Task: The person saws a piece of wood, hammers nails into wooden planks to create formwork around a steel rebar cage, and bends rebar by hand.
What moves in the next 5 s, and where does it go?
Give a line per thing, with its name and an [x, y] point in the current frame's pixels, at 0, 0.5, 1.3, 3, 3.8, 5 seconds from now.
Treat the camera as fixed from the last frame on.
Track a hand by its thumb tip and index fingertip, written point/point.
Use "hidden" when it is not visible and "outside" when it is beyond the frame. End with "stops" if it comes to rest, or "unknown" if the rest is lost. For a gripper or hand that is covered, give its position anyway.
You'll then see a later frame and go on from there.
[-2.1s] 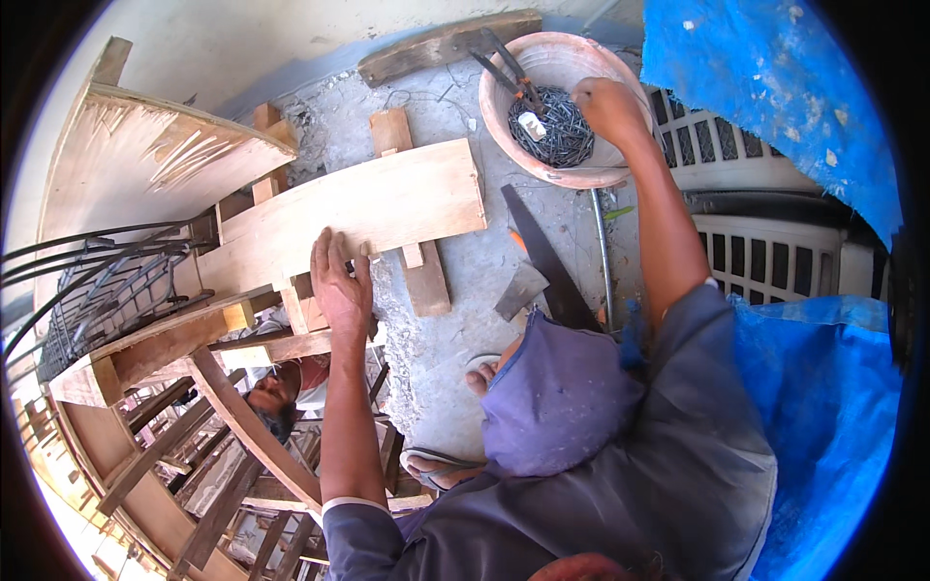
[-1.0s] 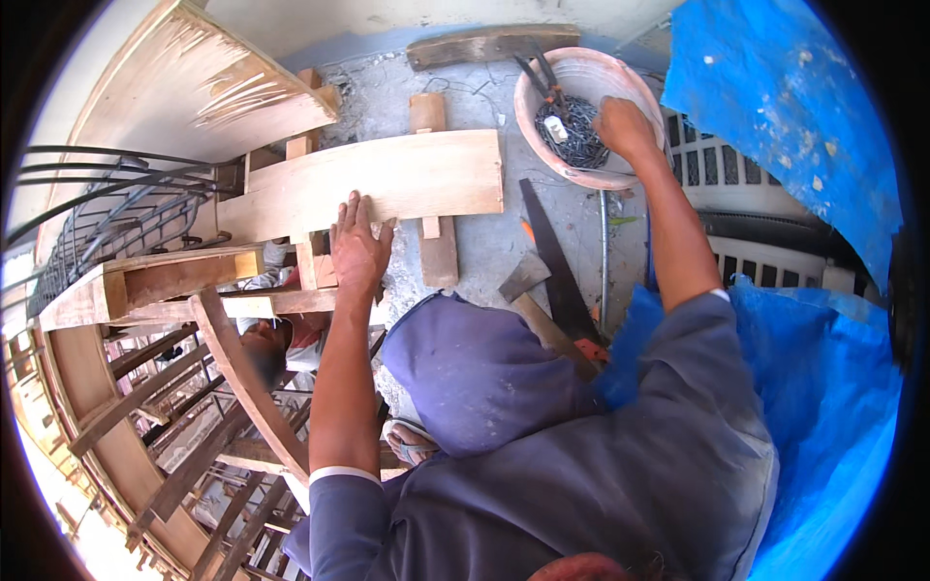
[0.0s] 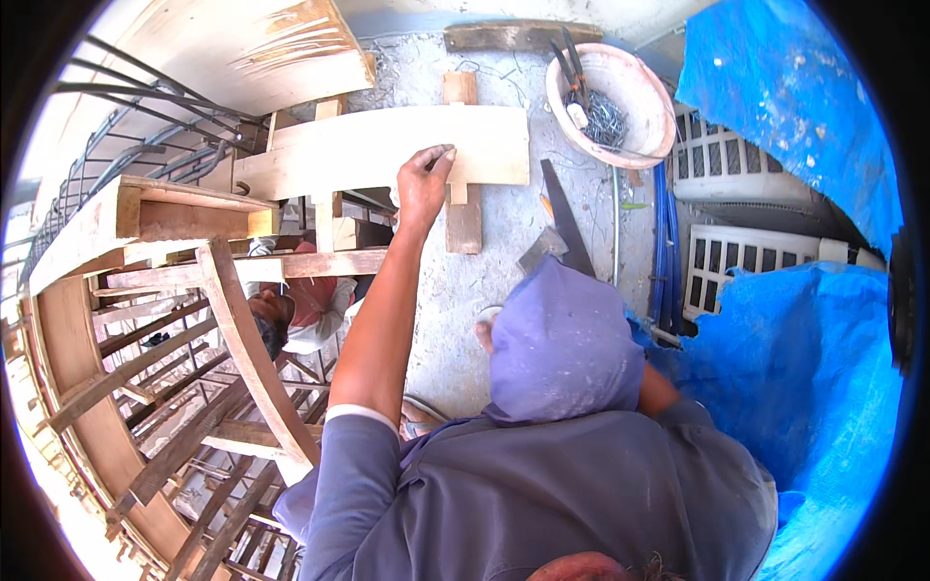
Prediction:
wooden-handled hatchet hammer: [545, 254] [545, 182] [534, 130] [534, 138] [481, 147] [476, 142]
left hand: [454, 155]/[450, 149] [454, 143]/[453, 136] [412, 146]/[407, 125] [412, 147]/[405, 124] [414, 151]/[403, 128] [260, 328]/[237, 343]
right hand: [568, 328]/[578, 319] [551, 234]/[562, 213] [541, 182]/[551, 157] [546, 188]/[559, 174] [525, 191]/[525, 171] [487, 183]/[497, 180]

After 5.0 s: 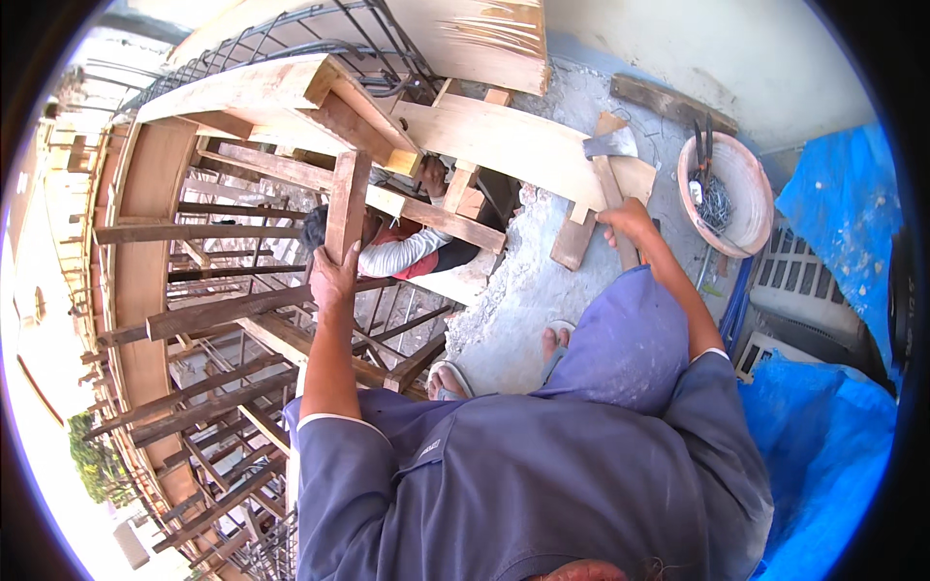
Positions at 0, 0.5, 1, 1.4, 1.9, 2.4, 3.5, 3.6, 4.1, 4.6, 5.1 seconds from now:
wooden-handled hatchet hammer: [607, 177] [568, 154] [568, 147] [573, 141] stops
bunch of long steel rebar rods: [381, 32] [381, 32] [381, 32] [381, 32] [381, 32] [381, 32] outside outside [283, 5] outside outside
left hand: [357, 246]/[327, 249] [356, 253]/[325, 251] [359, 265]/[325, 257] [360, 268]/[322, 264] [366, 264]/[323, 262] [306, 156]/[288, 146] unknown
right hand: [602, 216]/[610, 218] [592, 191]/[609, 171] [583, 192]/[604, 178] [577, 194]/[595, 178] [593, 186]/[597, 178] [599, 183]/[598, 181] [596, 187]/[595, 183] [597, 187]/[596, 184] [591, 189]/[589, 185] [595, 183]/[595, 182] [595, 181]/[592, 177]

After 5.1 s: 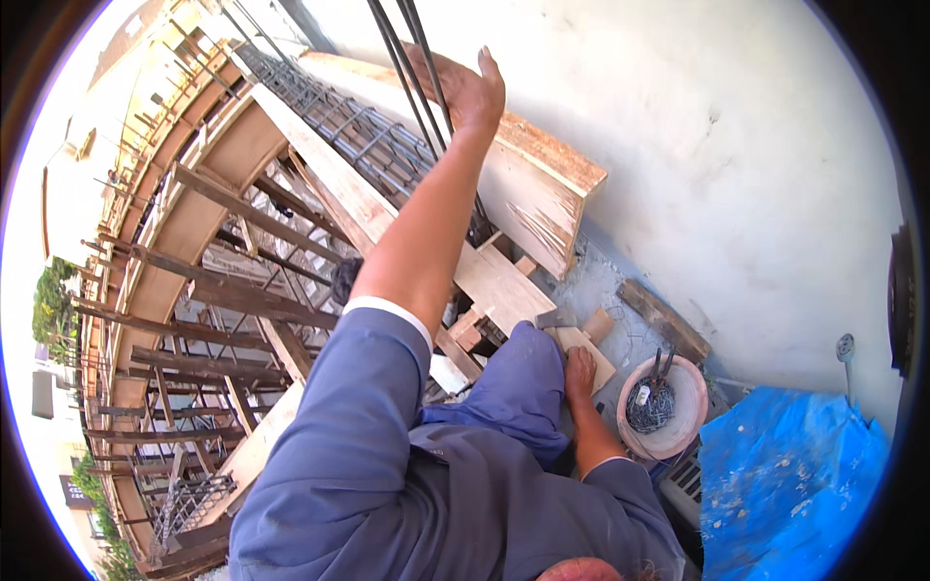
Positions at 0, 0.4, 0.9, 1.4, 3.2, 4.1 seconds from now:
bunch of long steel rebar rods: [414, 65] [436, 73] [447, 52] [447, 66] [435, 95] [433, 65]
left hand: [489, 51]/[404, 48] [496, 62]/[423, 44] [521, 75]/[443, 44] [336, 38]/[364, 31] unknown
right hand: [570, 357]/[569, 352] [568, 316]/[572, 316] [420, 10]/[429, 17] [419, 2]/[430, 20] outside/[425, 9] [428, 10]/[404, 40]

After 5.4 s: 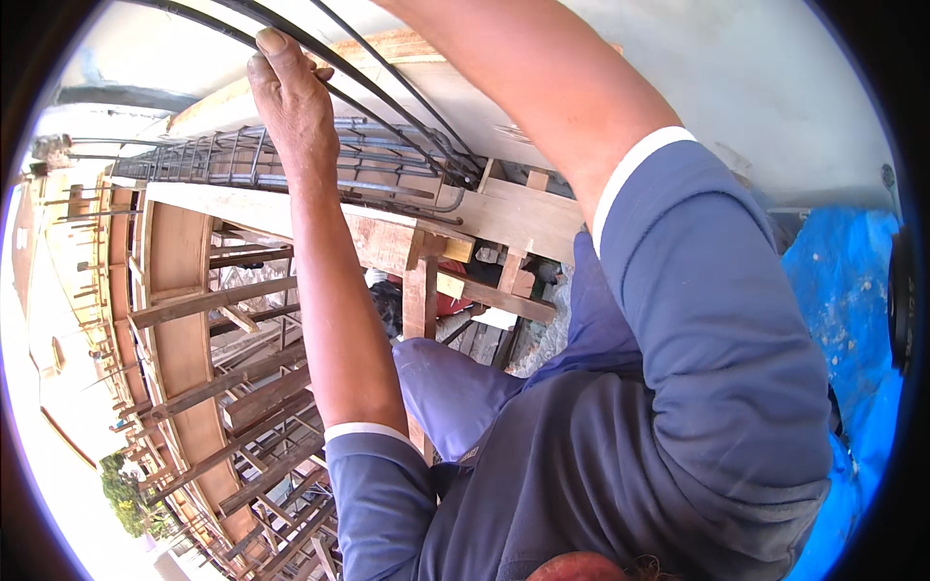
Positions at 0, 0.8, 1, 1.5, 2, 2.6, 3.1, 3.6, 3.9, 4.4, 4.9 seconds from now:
bunch of long steel rebar rods: [356, 80] [333, 69] [338, 63] [388, 164] [388, 164] [388, 164] [388, 164] [388, 164] [388, 164] [388, 164] hidden
left hand: [264, 39]/[301, 46] [269, 33]/[297, 36] [299, 20]/[299, 36] [399, 184]/[339, 156] [412, 217]/[374, 176] [409, 214]/[370, 168] [413, 205]/[371, 168] [383, 349]/[367, 341] [443, 398]/[413, 395] [529, 456]/[510, 460] [419, 426]/[399, 423]
right hand: outside outside outside [347, 21]/[368, 30] [574, 260]/[573, 256] [569, 259]/[568, 252] [572, 256]/[574, 250] [576, 250]/[579, 244] [594, 229]/[598, 218] [588, 234]/[595, 219] [627, 247]/[630, 240]

